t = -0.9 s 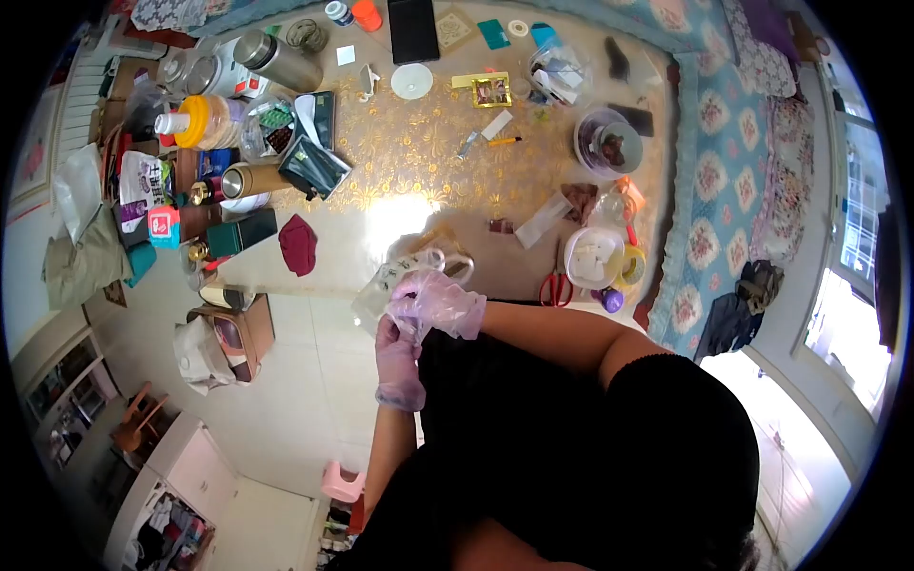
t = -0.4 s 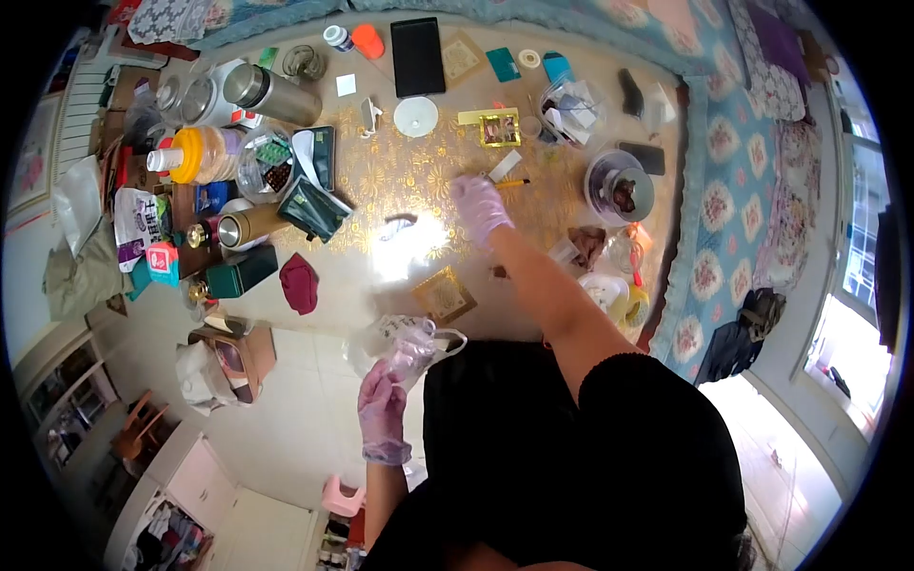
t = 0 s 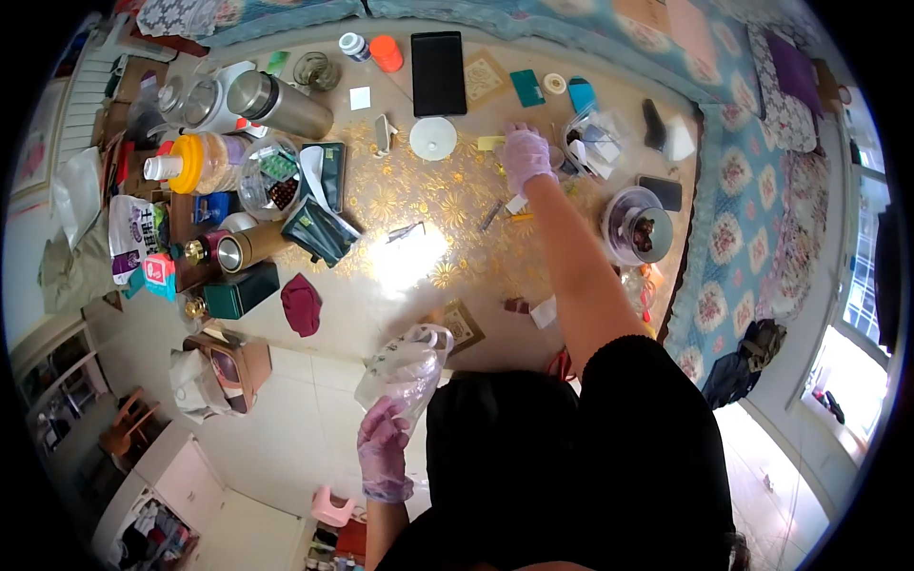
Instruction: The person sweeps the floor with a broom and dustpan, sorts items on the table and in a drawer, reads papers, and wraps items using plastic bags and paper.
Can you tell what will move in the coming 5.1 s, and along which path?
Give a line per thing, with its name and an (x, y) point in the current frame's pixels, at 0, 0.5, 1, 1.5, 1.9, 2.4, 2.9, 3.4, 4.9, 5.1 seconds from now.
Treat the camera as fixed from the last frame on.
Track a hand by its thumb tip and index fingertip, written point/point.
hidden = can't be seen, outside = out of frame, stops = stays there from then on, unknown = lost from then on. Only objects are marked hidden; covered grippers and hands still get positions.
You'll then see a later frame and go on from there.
clear plastic bag with handles: (406, 370) (400, 373) (391, 395) (393, 427) (403, 431) (407, 411) (400, 399) (379, 429) (452, 490) (459, 421)
long yellow and blue card: (493, 143) (484, 157) (461, 211) (476, 250) (459, 229) (475, 154) stops
yellow and brown packet: (513, 179) (502, 200) (507, 188) (507, 188) (507, 188) (507, 188) (503, 191) (506, 218) stops
left hand: (392, 424)/(385, 401) (389, 417)/(389, 402) (389, 436)/(385, 416) (390, 466)/(385, 443) (398, 464)/(393, 444) (399, 451)/(395, 434) (396, 439)/(392, 422) (390, 463)/(383, 443) (423, 519)/(415, 507) (431, 449)/(424, 431)
right hand: (508, 146)/(508, 129) (486, 164)/(479, 159) (459, 206)/(446, 205) (470, 234)/(448, 239) (453, 207)/(438, 227) (517, 208)/(525, 197) (512, 198)/(512, 190) (448, 360)/(444, 315) (478, 466)/(474, 454) (499, 390)/(503, 374)

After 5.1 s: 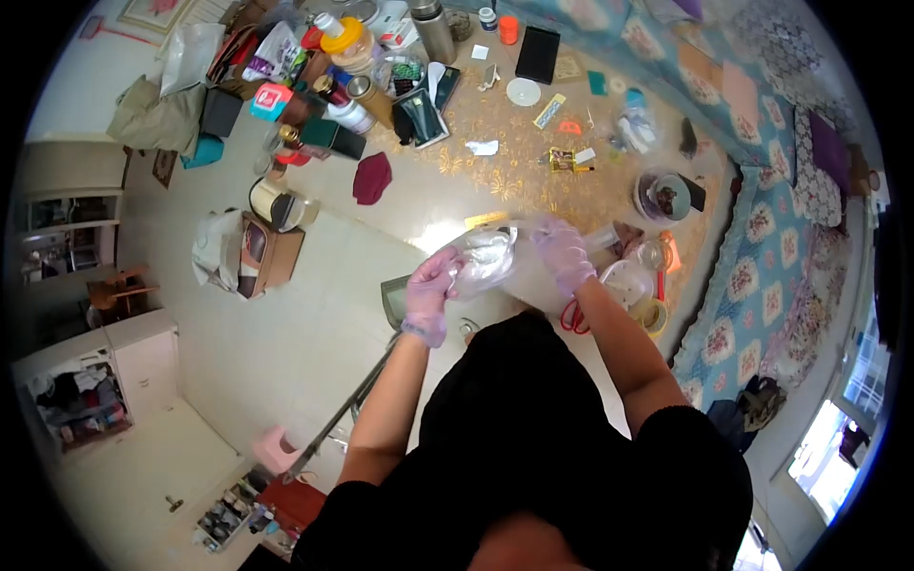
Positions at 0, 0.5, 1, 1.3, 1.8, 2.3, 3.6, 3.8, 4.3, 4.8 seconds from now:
clear plastic bag with handles: (488, 258) (493, 219) (500, 219) (501, 224) (499, 237) (491, 241) (403, 439) (406, 471) (379, 510) (333, 532)
clear bag of white packets: (637, 130) (637, 130) (637, 130) (637, 130) (636, 126) (559, 149) (414, 314) (414, 314) hidden hidden
left hand: (455, 272)/(456, 251) (473, 239)/(472, 232) (481, 238)/(481, 233) (477, 237)/(482, 228) (496, 259)/(497, 252) (490, 257)/(491, 254) (400, 421)/(401, 417) (401, 460)/(404, 450) (387, 504)/(392, 502) (318, 527)/(318, 523)
right hand: (532, 242)/(537, 237) (474, 248)/(467, 243) (468, 249)/(465, 250) (534, 216)/(530, 208) (634, 144)/(628, 146) (573, 194)/(570, 188) (388, 428)/(388, 424) (393, 466)/(391, 467) (377, 517)/(372, 515) (310, 524)/(314, 522)

